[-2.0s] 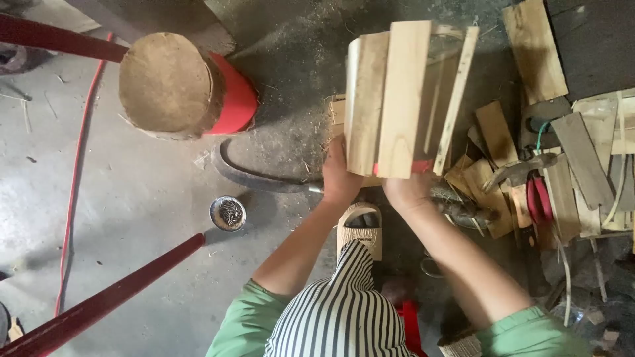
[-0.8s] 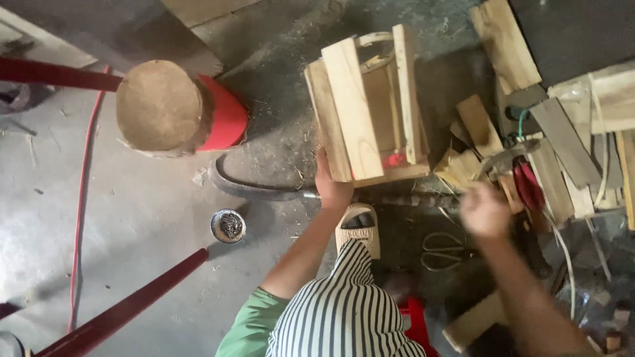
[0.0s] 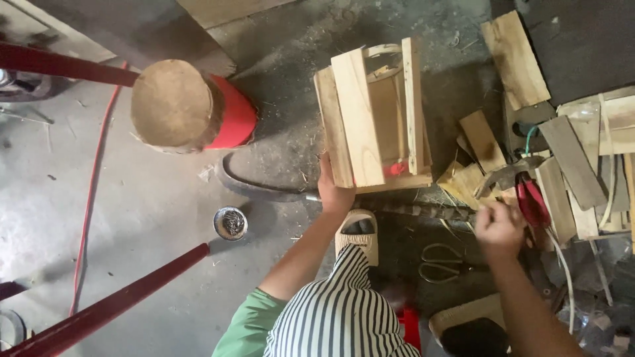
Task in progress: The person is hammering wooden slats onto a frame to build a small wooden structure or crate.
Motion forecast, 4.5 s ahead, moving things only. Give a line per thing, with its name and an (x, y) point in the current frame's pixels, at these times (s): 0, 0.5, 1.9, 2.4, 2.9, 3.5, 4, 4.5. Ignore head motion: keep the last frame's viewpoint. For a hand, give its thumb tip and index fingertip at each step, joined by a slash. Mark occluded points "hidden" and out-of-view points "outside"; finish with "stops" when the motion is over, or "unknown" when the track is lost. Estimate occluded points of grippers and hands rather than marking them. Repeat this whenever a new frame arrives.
claw hammer: (511, 185) (509, 181) (511, 188) (511, 188) (518, 188) (421, 200) (413, 195) (412, 191)
left hand: (347, 170)/(331, 154) (355, 167)/(331, 153) (350, 168)/(334, 154) (353, 165)/(332, 151) (349, 166)/(334, 153) (363, 167)/(334, 152) stops
right hand: (486, 209)/(486, 204) (384, 177)/(388, 182) (500, 214)/(525, 213) (506, 210)/(525, 200) (521, 203)/(525, 197) (411, 219)/(418, 208) (402, 207)/(411, 209) (401, 203)/(407, 198)

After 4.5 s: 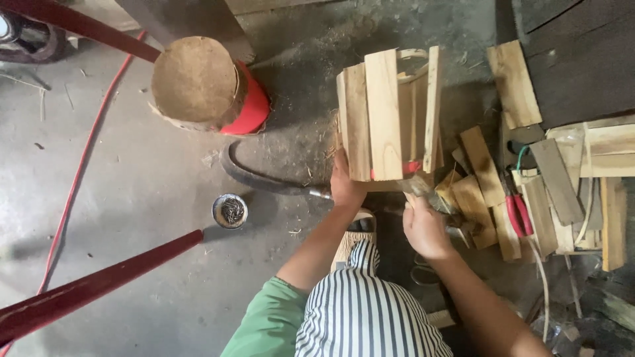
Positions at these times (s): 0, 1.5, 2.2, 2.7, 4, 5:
claw hammer: (416, 194) (476, 193) (476, 193) (476, 193) (476, 193) (493, 199)
right hand: (405, 205)/(410, 201) (386, 181)/(393, 187) (383, 167)/(389, 169) (393, 178)/(399, 188) (384, 177)/(387, 181) (488, 219)/(494, 212)

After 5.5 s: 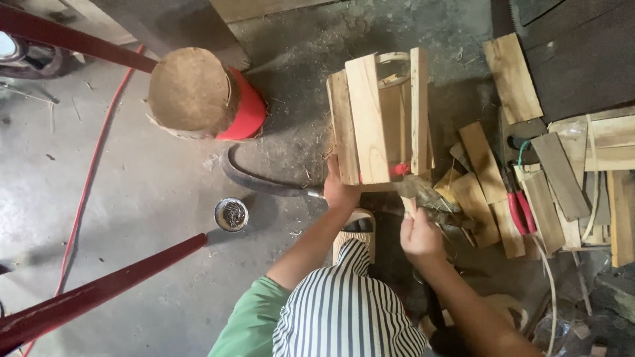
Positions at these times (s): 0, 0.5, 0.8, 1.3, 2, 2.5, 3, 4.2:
claw hammer: (412, 196) (409, 198) (410, 198) (411, 196) (410, 197) (423, 208) (515, 199) (510, 194)
left hand: (356, 174)/(338, 163) (359, 172)/(339, 164) (362, 173)/(340, 163) (361, 173)/(339, 161) (362, 174)/(340, 165) (363, 175)/(338, 162) (358, 168)/(347, 160) (364, 168)/(340, 142)
right hand: (405, 218)/(413, 223) (401, 215)/(408, 215) (400, 217)/(408, 214) (403, 213)/(411, 217) (400, 215)/(408, 220) (418, 229)/(421, 235) (516, 222)/(526, 222) (405, 169)/(419, 159)

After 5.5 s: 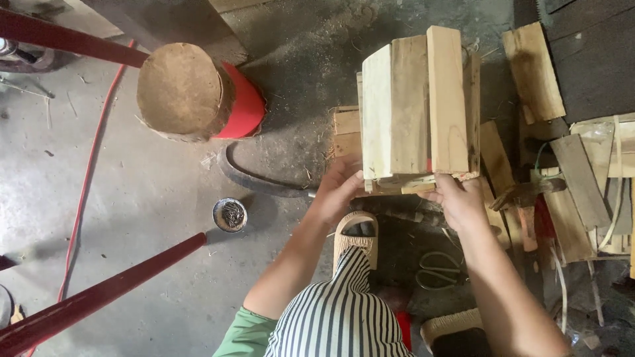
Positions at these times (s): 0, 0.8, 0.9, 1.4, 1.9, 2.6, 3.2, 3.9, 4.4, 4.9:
wooden slat drum frame: (419, 109) (392, 118) (388, 119) (381, 117) (380, 116) (386, 118) (384, 119) (389, 119) stops
left hand: (363, 171)/(363, 155) (350, 156)/(356, 152) (354, 156)/(354, 147) (375, 181)/(353, 145) (376, 182)/(367, 155) (372, 189)/(379, 158) (380, 176)/(370, 143) (381, 182)/(382, 167) (382, 179)/(387, 166) (362, 181)/(374, 165)
right hand: (436, 175)/(447, 167) (445, 184)/(454, 155) (442, 175)/(453, 149) (429, 180)/(436, 149) (415, 192)/(435, 172) (400, 198)/(403, 197) (392, 186)/(399, 188) (397, 185)/(398, 181) (401, 177)/(408, 167) (395, 177)/(402, 170)

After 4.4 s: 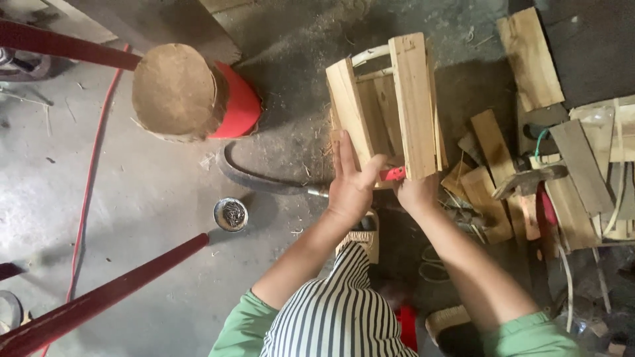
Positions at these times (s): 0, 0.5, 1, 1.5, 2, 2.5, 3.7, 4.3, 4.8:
claw hammer: (527, 195) (527, 195) (527, 195) (527, 195) (531, 195) (535, 207) (419, 205) (410, 203) (414, 202)
left hand: (378, 173)/(382, 159) (358, 176)/(368, 158) (384, 181)/(379, 190) (377, 176)/(374, 185) (377, 178)/(371, 171) (382, 179)/(374, 169) (381, 176)/(375, 182) (381, 176)/(374, 182) (384, 173)/(375, 177)
right hand: (398, 170)/(404, 160) (392, 171)/(398, 163) (390, 174)/(395, 169) (389, 173)/(391, 171) (521, 225)/(541, 211) (530, 236)/(523, 236) (410, 221)/(417, 223) (401, 222)/(411, 228) (405, 220)/(416, 228)

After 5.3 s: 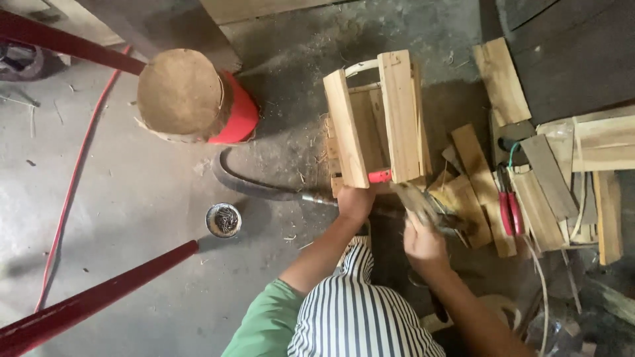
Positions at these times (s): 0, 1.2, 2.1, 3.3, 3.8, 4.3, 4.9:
claw hammer: (414, 206) (404, 203) (409, 204) (411, 205) (398, 205) (416, 212) (405, 206)
right hand: (405, 224)/(409, 219) (396, 221)/(406, 226) (403, 222)/(409, 233) (398, 226)/(405, 237) (396, 225)/(405, 233) (405, 232)/(414, 237) (396, 222)/(403, 231)

